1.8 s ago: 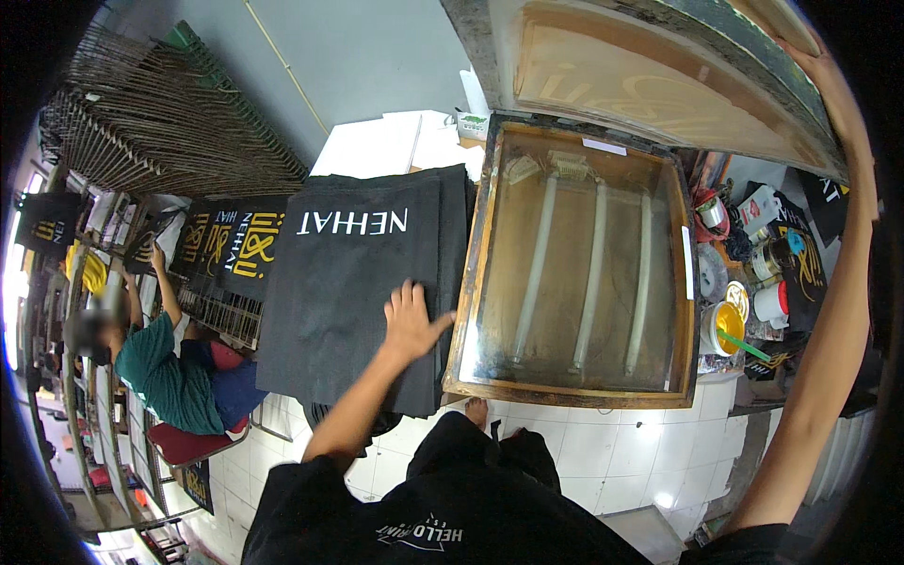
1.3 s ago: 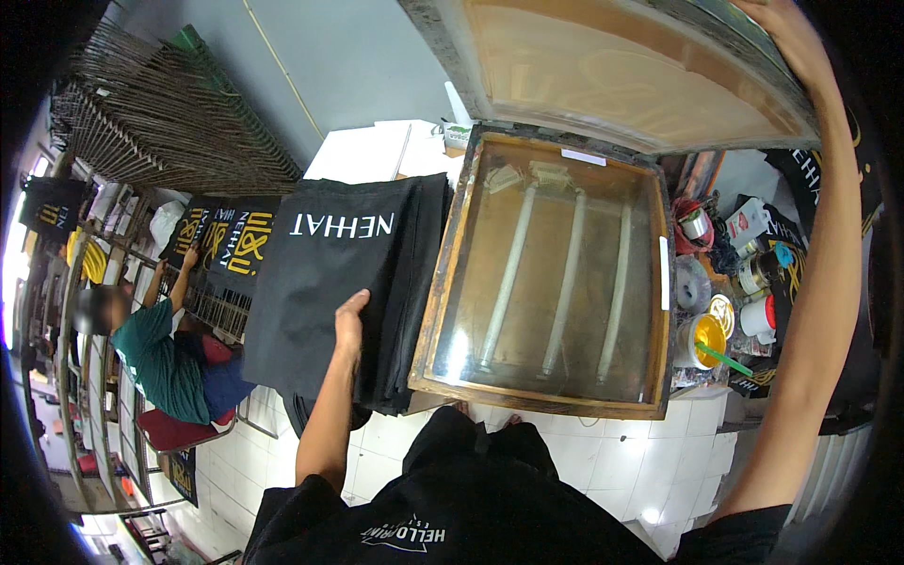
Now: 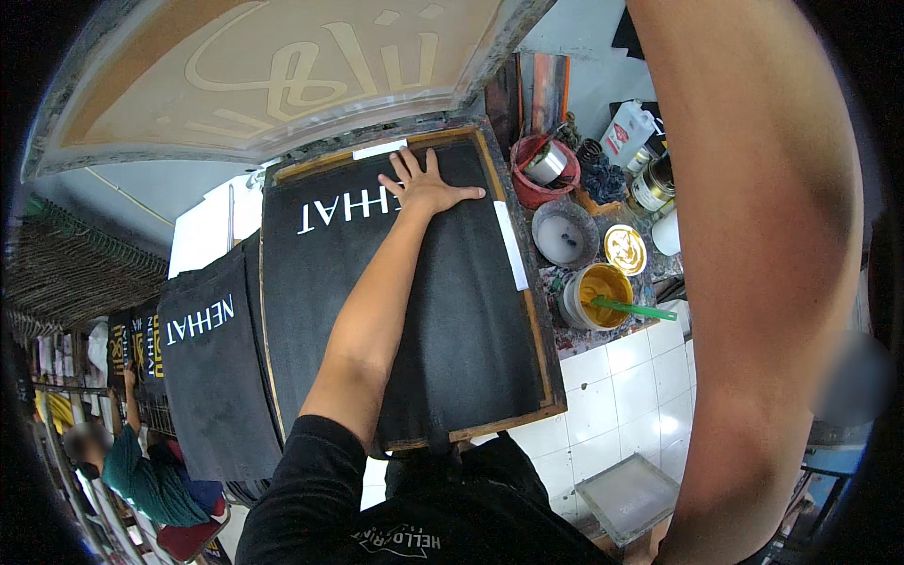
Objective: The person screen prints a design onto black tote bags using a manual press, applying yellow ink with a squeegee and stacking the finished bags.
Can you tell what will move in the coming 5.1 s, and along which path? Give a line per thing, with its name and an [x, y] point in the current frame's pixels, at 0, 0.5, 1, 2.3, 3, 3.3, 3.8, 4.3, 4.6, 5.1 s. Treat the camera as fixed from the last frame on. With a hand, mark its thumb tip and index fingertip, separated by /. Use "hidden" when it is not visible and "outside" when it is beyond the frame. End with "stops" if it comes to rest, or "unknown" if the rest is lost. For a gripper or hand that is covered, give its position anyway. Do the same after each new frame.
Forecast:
hinged screen printing frame: hidden hidden hidden [299, 132] [304, 96] [303, 102] [341, 273] [384, 288] stops
wooden squeegee: hidden hidden hidden [184, 37] hidden hidden [273, 221] [391, 400] [378, 333] [354, 168]
black tote bag: [403, 297] [402, 295] [417, 301] [400, 290] [408, 285] [408, 286] [404, 391] hidden hidden hidden
left hand: [484, 198]/[426, 152] [483, 193]/[425, 148] [374, 168]/[374, 140] [475, 242]/[473, 210] [503, 281]/[488, 205] [501, 280]/[490, 205] [325, 357]/[340, 314] [369, 446]/[383, 439] [370, 451]/[384, 442] [356, 451]/[386, 446]

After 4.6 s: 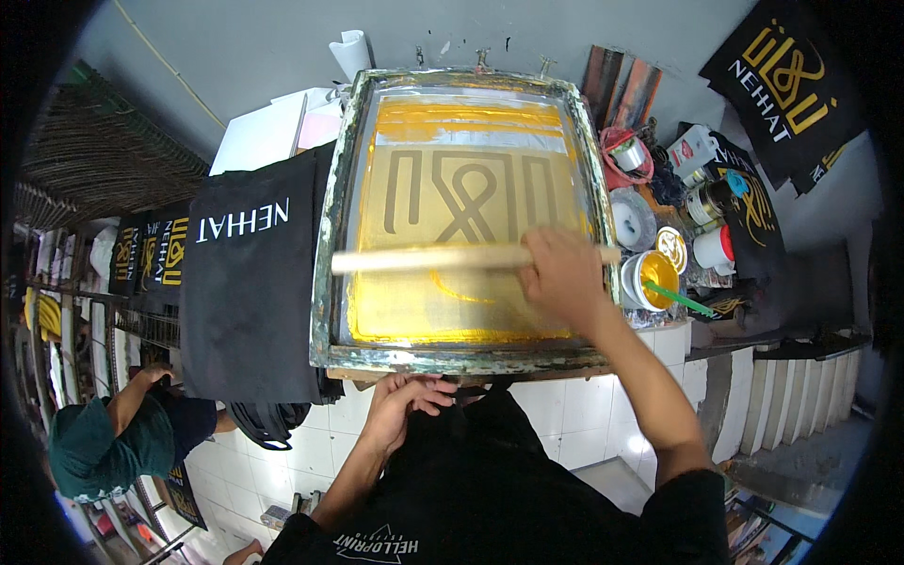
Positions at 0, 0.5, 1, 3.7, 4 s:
hinged screen printing frame: [463, 219] [466, 220] [468, 221] hidden outside
wooden squeegee: [473, 258] [466, 104] [465, 137] hidden hidden
black tote bag: hidden hidden hidden [206, 300] [165, 336]
black tote bag: [251, 285] [251, 285] [251, 285] [251, 285] [252, 238]
left hand: [426, 384]/[440, 377] [415, 380]/[444, 380] [399, 143]/[391, 133] [299, 269]/[291, 273] [289, 273]/[288, 280]
right hand: [521, 266]/[530, 244] [494, 119]/[510, 93] [488, 157]/[525, 140] unknown

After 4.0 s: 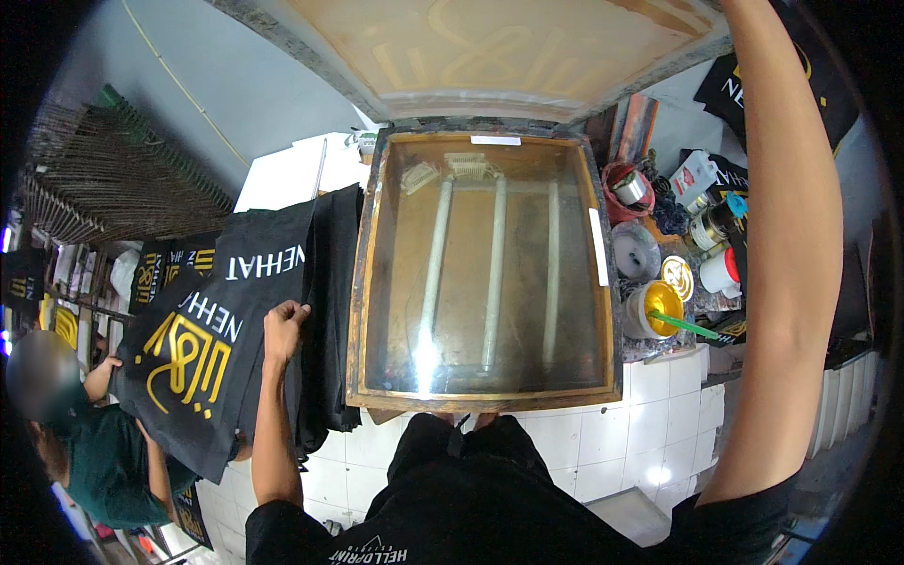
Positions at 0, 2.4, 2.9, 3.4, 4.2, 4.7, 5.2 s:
hinged screen printing frame: [487, 49] hidden hidden hidden [473, 256] stops
wooden squeegee: hidden hidden hidden hidden [485, 327] [479, 292] [470, 153]
black tote bag: [275, 275] [485, 277] [485, 274] [505, 270] stops
left hand: [310, 309]/[309, 316] [575, 206]/[527, 155] [573, 201]/[525, 153] [578, 163]/[537, 123] [436, 404]/[447, 400] [434, 415]/[447, 407] [427, 400]/[449, 400]

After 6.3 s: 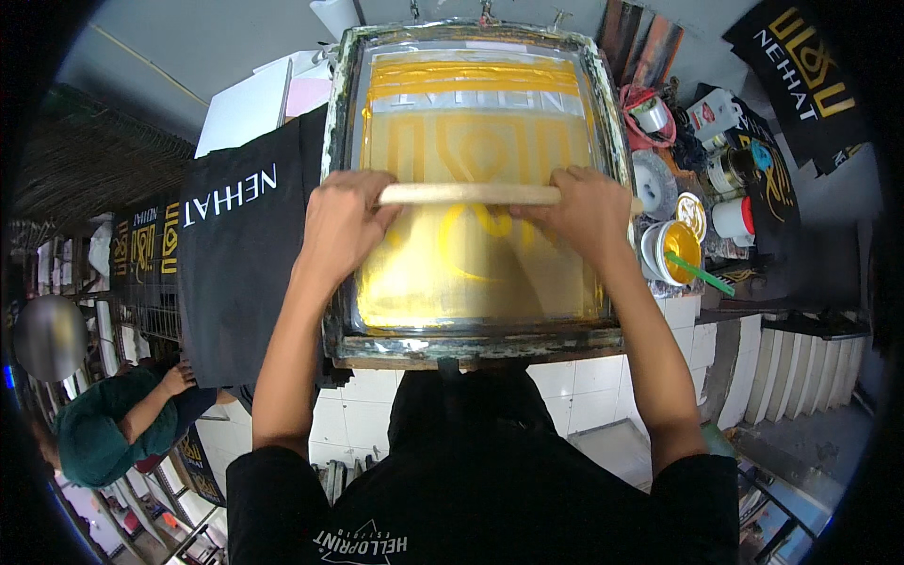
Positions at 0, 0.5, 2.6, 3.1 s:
hinged screen printing frame: [477, 191] [477, 191] outside outside
wooden squeegee: [477, 195] [477, 319] hidden hidden
black tote bag: [247, 254] [247, 254] [249, 258] [416, 233]
left hand: [398, 209]/[390, 185] [398, 348]/[380, 301] [305, 254]/[293, 254] [508, 276]/[503, 226]
right hand: [519, 212]/[559, 191] [545, 329]/[557, 313] unknown

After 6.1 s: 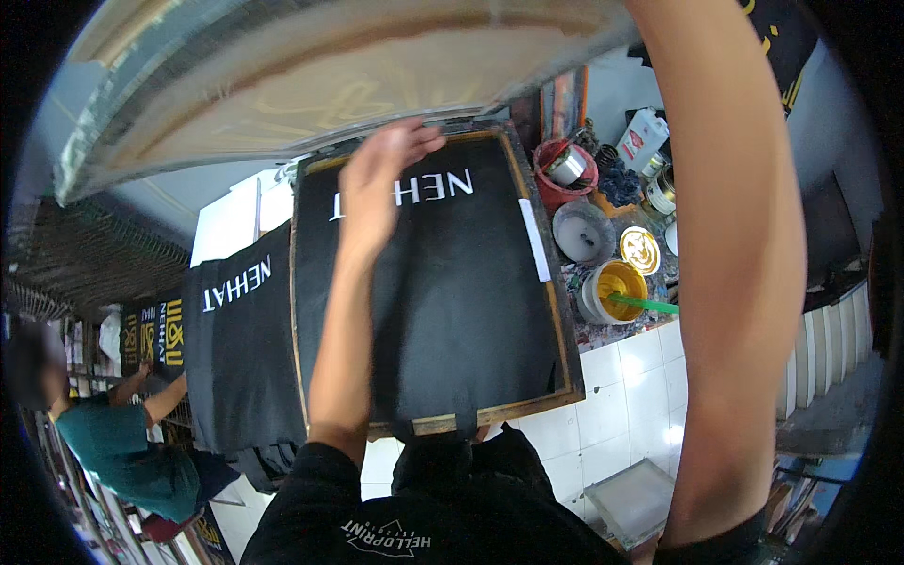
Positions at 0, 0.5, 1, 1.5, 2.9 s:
wooden squeegee: hidden [410, 366] [408, 399] [378, 199] [377, 262]
left hand: [392, 139]/[405, 128] [372, 434]/[387, 431] [381, 440]/[393, 431] [377, 442]/[396, 429] [322, 287]/[313, 276]

